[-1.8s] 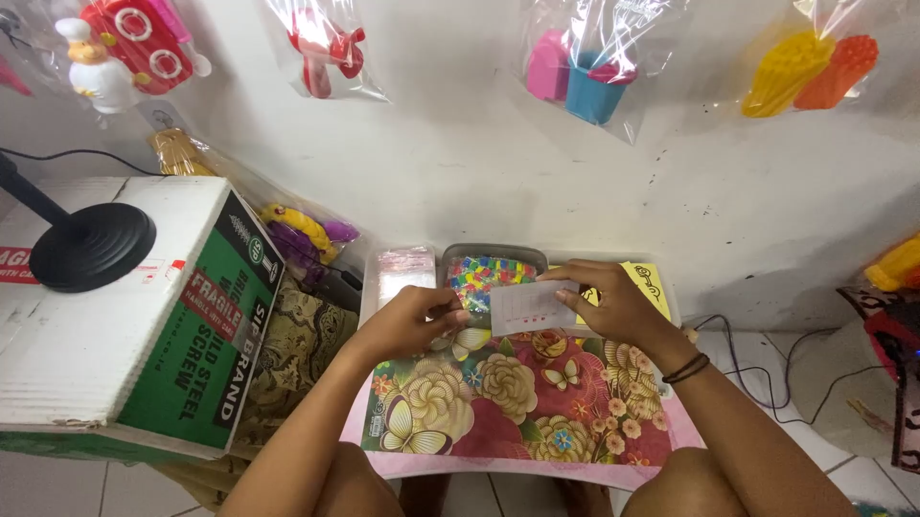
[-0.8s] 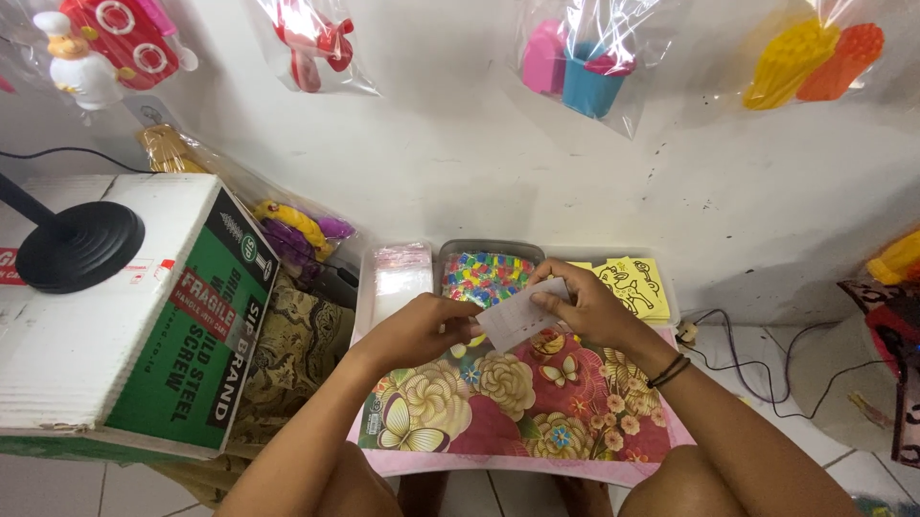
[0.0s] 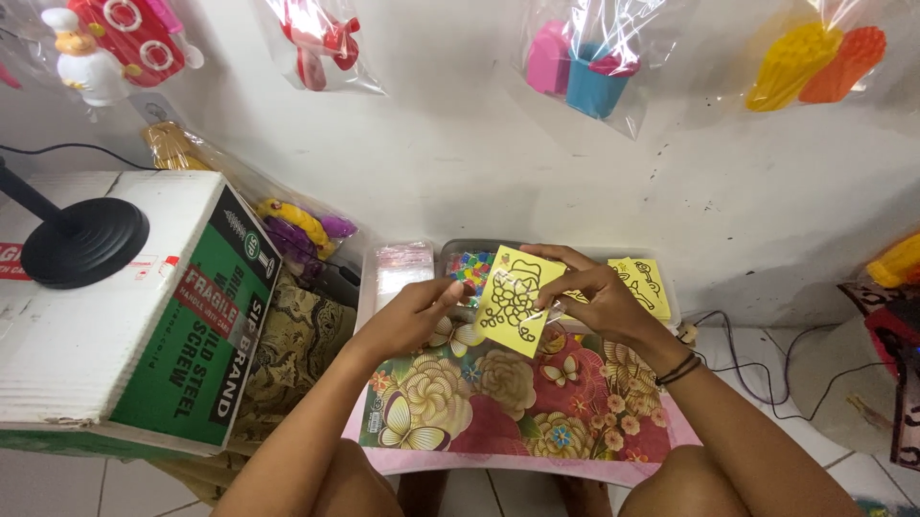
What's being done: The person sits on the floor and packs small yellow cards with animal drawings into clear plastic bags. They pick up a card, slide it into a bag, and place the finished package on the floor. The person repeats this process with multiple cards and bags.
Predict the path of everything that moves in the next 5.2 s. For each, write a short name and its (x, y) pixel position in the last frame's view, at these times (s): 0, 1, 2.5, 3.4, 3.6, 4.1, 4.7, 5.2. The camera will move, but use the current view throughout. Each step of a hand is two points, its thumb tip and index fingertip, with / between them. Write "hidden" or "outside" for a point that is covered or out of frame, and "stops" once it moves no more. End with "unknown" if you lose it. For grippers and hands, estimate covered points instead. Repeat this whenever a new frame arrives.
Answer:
yellow card with flower drawing: (519, 300) (532, 307) (541, 269) (532, 290) (531, 302) (525, 293) (517, 304) (507, 312)
clear plastic bag: (486, 319) (492, 343) (502, 338) (498, 340) (499, 342) (507, 332) (505, 330) (500, 330)
left hand: (460, 282)/(474, 295) (471, 339)/(475, 336) (469, 328)/(468, 322) (474, 321)/(474, 321) (479, 326)/(480, 327) (495, 327)/(499, 322) (489, 322)/(494, 323) (491, 311)/(494, 312)
right hand: (544, 305)/(535, 309) (550, 291)/(542, 274) (553, 280)/(554, 255) (541, 297)/(536, 276) (541, 301)/(527, 273) (540, 289)/(537, 244) (550, 280)/(544, 249) (534, 296)/(526, 270)

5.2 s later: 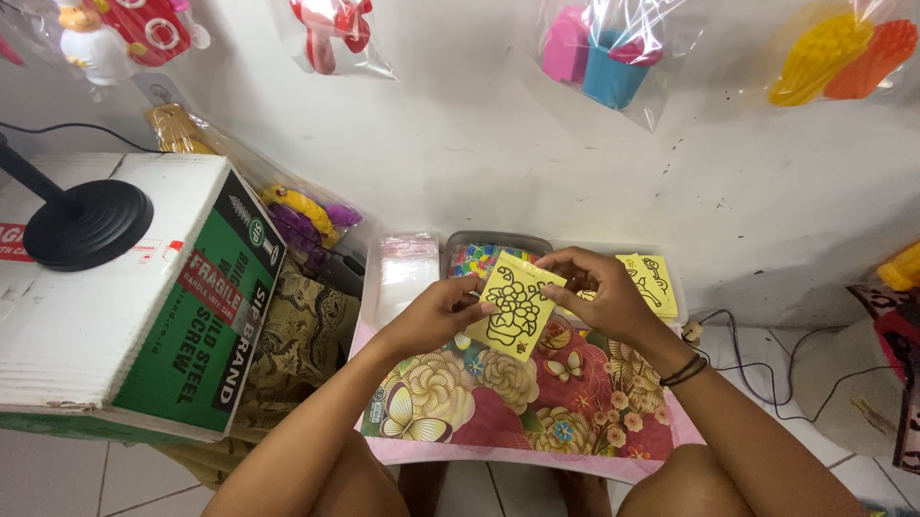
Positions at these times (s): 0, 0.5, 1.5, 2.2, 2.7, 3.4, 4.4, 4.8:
yellow card with flower drawing: (515, 307) (505, 323) (507, 339) (509, 347) (506, 346) (522, 311) (519, 312) (515, 310)
clear plastic bag: (507, 325) (502, 329) (507, 335) (509, 340) (508, 335) (521, 294) (518, 299) (514, 298)
left hand: (499, 306)/(502, 307) (502, 303)/(504, 304) (504, 303)/(502, 304) (500, 304)/(505, 303) (494, 301)/(501, 299) (481, 275)/(472, 254) (481, 286)/(482, 275) (475, 283)/(484, 277)
right hand: (543, 292)/(535, 265) (541, 296)/(530, 281) (537, 303)/(520, 291) (537, 303)/(519, 301) (536, 299)/(515, 267) (557, 282)/(571, 208) (547, 279)/(534, 261) (543, 280)/(533, 269)

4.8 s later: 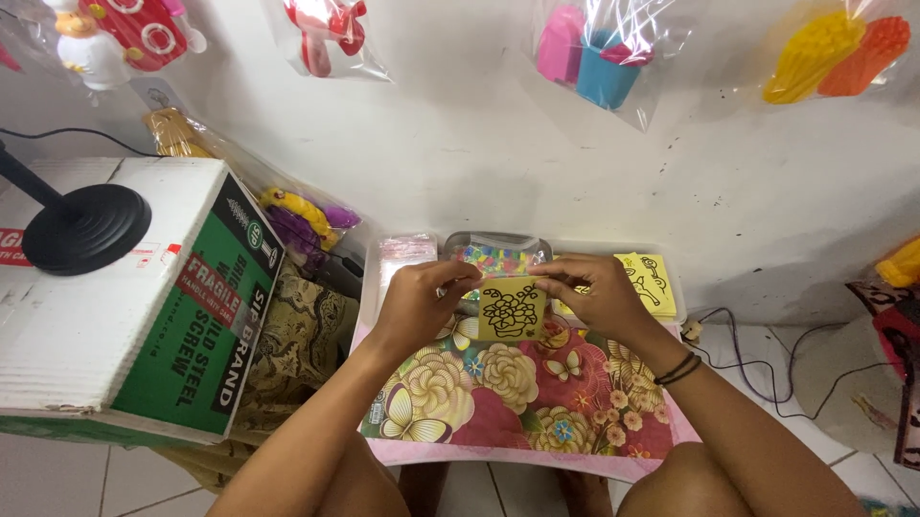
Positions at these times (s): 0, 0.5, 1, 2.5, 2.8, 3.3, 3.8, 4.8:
yellow card with flower drawing: (512, 309) (507, 301) (505, 301) (521, 334) (520, 333) (523, 311) (523, 314) (529, 302)
clear plastic bag: (510, 297) (507, 297) (505, 299) (518, 334) (517, 333) (521, 311) (522, 314) (529, 302)
left hand: (472, 282)/(480, 277) (470, 278)/(478, 275) (468, 282)/(471, 280) (481, 313)/(489, 297) (476, 309)/(484, 291) (489, 301)/(488, 281) (485, 318)/(478, 329) (495, 350)/(495, 364)
right hand: (540, 279)/(530, 268) (538, 280)/(528, 273) (538, 278)/(538, 274) (540, 286)/(539, 297) (541, 283)/(540, 294) (554, 270)/(550, 276) (551, 272)/(549, 279) (562, 261)/(559, 271)

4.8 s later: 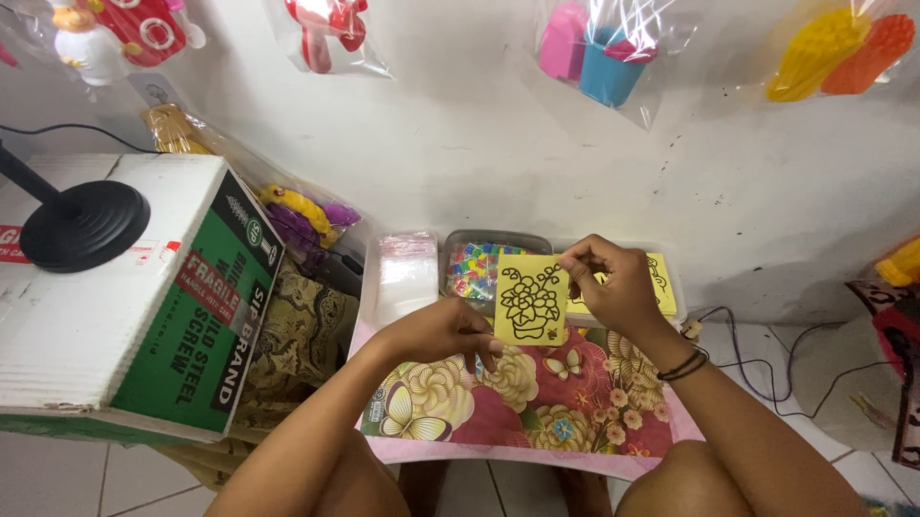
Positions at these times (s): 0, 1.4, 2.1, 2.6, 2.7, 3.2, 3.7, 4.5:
yellow card with flower drawing: (530, 300) (509, 337) (519, 324) (515, 318) (515, 318) (513, 321) (517, 318) (602, 285)
clear plastic bag: (530, 300) (509, 337) (518, 324) (514, 318) (514, 318) (510, 321) (514, 318) (599, 285)
left hand: (497, 348)/(496, 362) (479, 309)/(497, 284) (474, 309)/(493, 288) (467, 305)/(486, 285) (467, 306)/(486, 284) (462, 305)/(479, 280) (462, 305)/(479, 293) (434, 347)/(440, 342)
right hand: (564, 259)/(561, 269) (527, 301)/(528, 303) (538, 295)/(535, 288) (536, 291)/(531, 282) (537, 290)/(531, 282) (532, 291)/(527, 278) (535, 289)/(531, 274) (626, 252)/(628, 236)

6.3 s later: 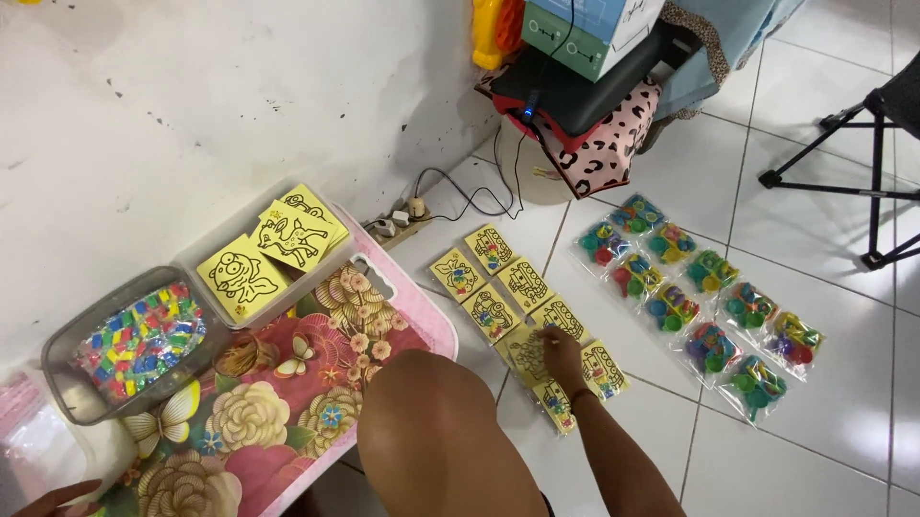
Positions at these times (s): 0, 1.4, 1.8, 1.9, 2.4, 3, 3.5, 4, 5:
right hand: (549, 339)/(537, 333) (506, 367)/(519, 340) (497, 366)/(520, 340) (498, 366)/(521, 340) (502, 364)/(522, 336) (479, 300)/(484, 285) (139, 363)/(111, 310) (260, 432)/(258, 409) (259, 428)/(255, 406)

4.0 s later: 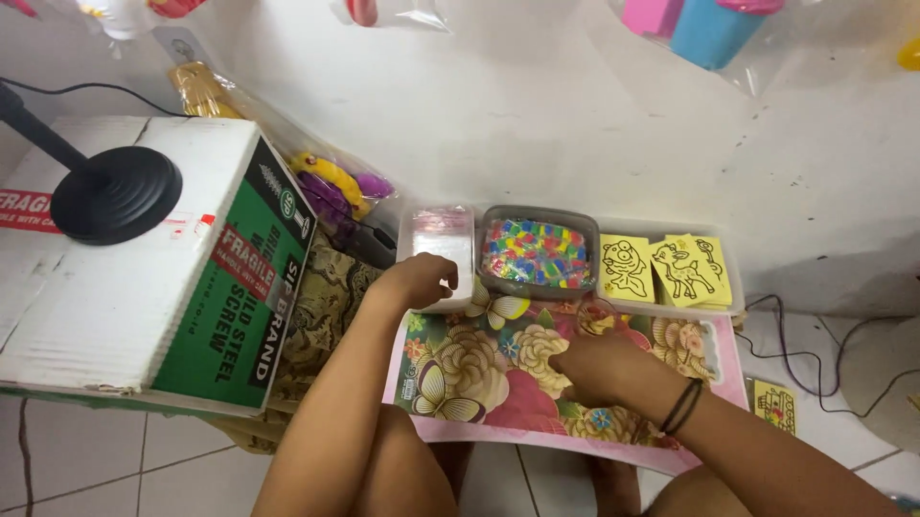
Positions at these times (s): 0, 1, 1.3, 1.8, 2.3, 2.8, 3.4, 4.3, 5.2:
clear plastic bag: hidden hidden hidden hidden hidden (447, 271) (531, 344) (557, 295) (566, 323)
left hand: (451, 296)/(452, 290) (438, 262)/(443, 262) (429, 259)/(440, 256) (424, 291)/(432, 285) (432, 281)/(427, 269) (434, 262)/(432, 261) (519, 324)/(536, 324) (533, 279)/(497, 226) (546, 321)/(542, 322)
right hand: (565, 397)/(563, 376) (570, 395)/(566, 373) (573, 390)/(566, 369) (578, 385)/(565, 362) (575, 378)/(564, 357) (580, 372)/(557, 340) (561, 363)/(542, 288) (597, 279)/(590, 283) (593, 279)/(591, 302)

